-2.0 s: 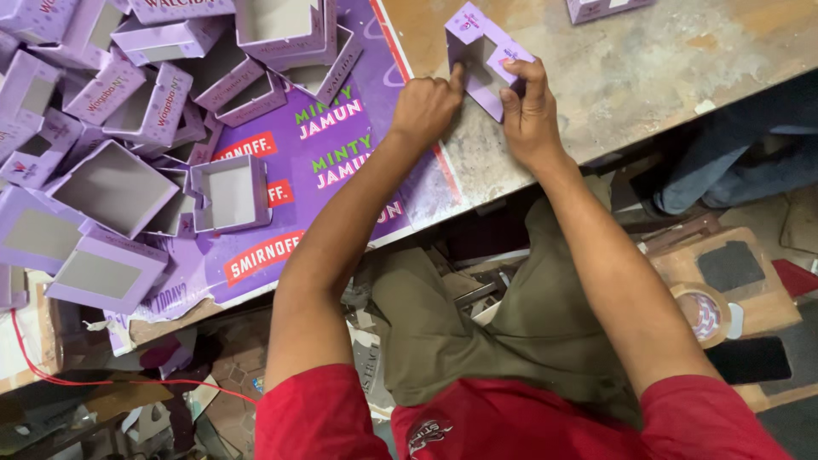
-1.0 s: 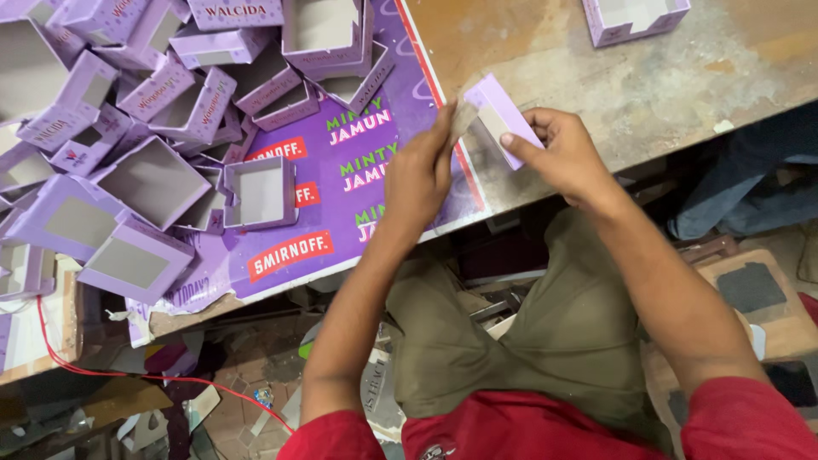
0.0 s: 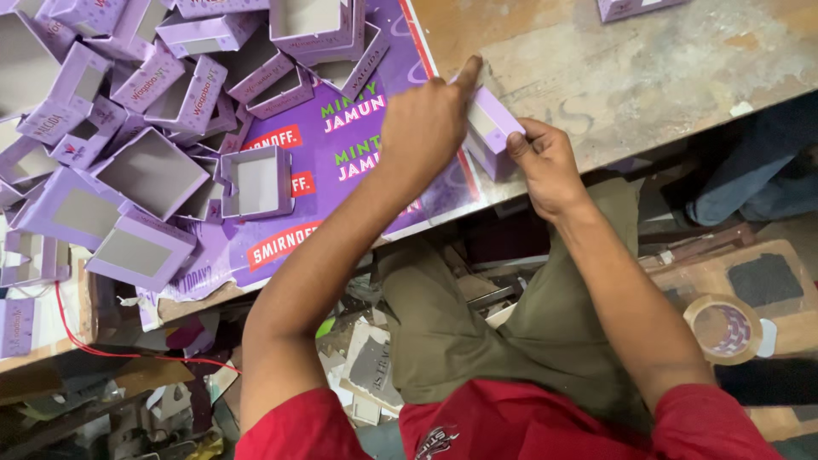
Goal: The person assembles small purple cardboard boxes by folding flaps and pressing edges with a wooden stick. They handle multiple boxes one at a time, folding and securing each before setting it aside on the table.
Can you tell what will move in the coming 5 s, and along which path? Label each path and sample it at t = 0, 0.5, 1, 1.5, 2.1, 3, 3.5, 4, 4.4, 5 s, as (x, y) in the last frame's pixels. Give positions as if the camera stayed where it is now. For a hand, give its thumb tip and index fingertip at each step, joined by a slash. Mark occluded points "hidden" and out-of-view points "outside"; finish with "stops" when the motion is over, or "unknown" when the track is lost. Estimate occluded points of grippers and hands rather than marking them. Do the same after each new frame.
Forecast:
small purple cardboard box: (492, 129) (500, 112) (505, 116) (499, 111) (499, 113) hidden hidden hidden hidden hidden
small purple cardboard box: (639, 8) (639, 8) (639, 8) (639, 8) (639, 8) (639, 8) (633, 6) (488, 93) (557, 62) (569, 63)
flat wooden stick: (481, 73) (419, 100) (473, 123) (490, 136) (495, 148) (372, 104) (377, 107) (381, 106) (419, 127) (534, 76)
left hand: (464, 92)/(479, 54) (406, 119)/(410, 90) (460, 147)/(473, 112) (475, 153)/(485, 119) (476, 158)/(486, 122) (365, 129)/(356, 99) (372, 130)/(363, 105) (375, 127)/(365, 104) (414, 140)/(408, 130) (515, 99)/(517, 77)
right hand: (513, 138)/(496, 133) (488, 176)/(498, 140) (489, 170)/(534, 109) (487, 159)/(535, 108) (490, 165)/(546, 97) unknown

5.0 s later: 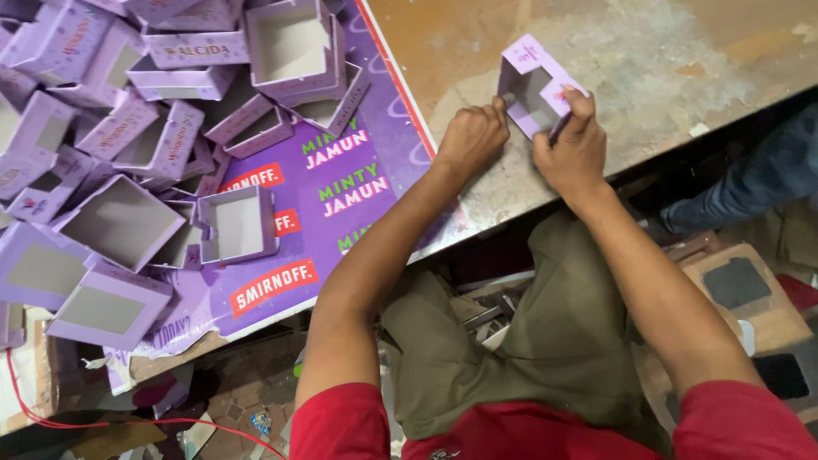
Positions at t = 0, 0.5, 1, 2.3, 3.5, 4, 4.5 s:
small purple cardboard box: (539, 88) (539, 93) (541, 82) (513, 131) stops
flat wooden stick: (506, 101) (503, 109) (520, 159) (523, 91) (463, 124) (539, 175) (524, 166)
left hand: (491, 123)/(490, 103) (504, 129)/(505, 115) (500, 178)/(509, 156) (512, 109)/(521, 83) (456, 136)/(455, 110) (522, 193)/(529, 162) (516, 184)/(517, 156)
right hand: (550, 128)/(572, 89) (545, 130)/(569, 88) (541, 126)/(609, 69) (541, 143)/(526, 144) (511, 177)/(553, 106) (505, 171)/(562, 114) (508, 171)/(556, 119)

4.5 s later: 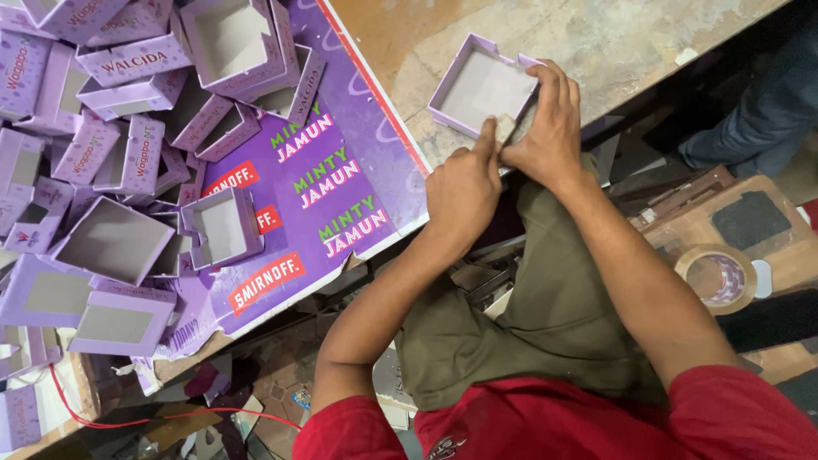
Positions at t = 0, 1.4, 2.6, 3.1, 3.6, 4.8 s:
small purple cardboard box: (483, 89) (363, 19) hidden hidden hidden hidden
small purple dotted cardboard box: hidden hidden hidden hidden outside (453, 49)
flat wooden stick: (502, 129) (361, 99) (361, 93) (373, 95) stops
left hand: (496, 151)/(494, 119) (367, 127)/(348, 96) (365, 109)/(345, 99) (377, 111)/(359, 102) stops
right hand: (490, 135)/(533, 70) (387, 70)/(419, 40) unknown

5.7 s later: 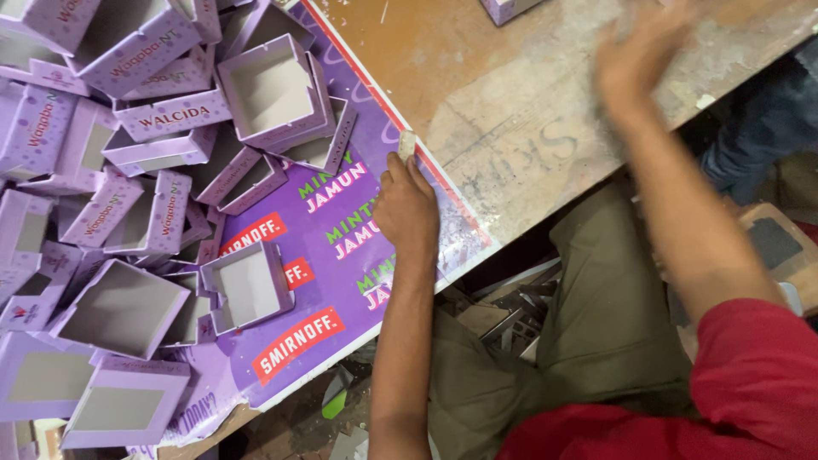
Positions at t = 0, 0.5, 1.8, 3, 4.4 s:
small purple cardboard box: (648, 14) (660, 21) (564, 119) (539, 119) (559, 160)
flat wooden stick: (406, 147) (408, 149) (472, 125) (494, 120) (503, 98)
left hand: (410, 159)/(393, 155) (412, 162)/(396, 159) (456, 153)/(463, 115) (474, 140)/(485, 107) (489, 112)/(500, 75)
right hand: (613, 26)/outside (719, 3)/outside (556, 124)/(548, 109) (545, 126)/(538, 110) (543, 163)/(516, 157)

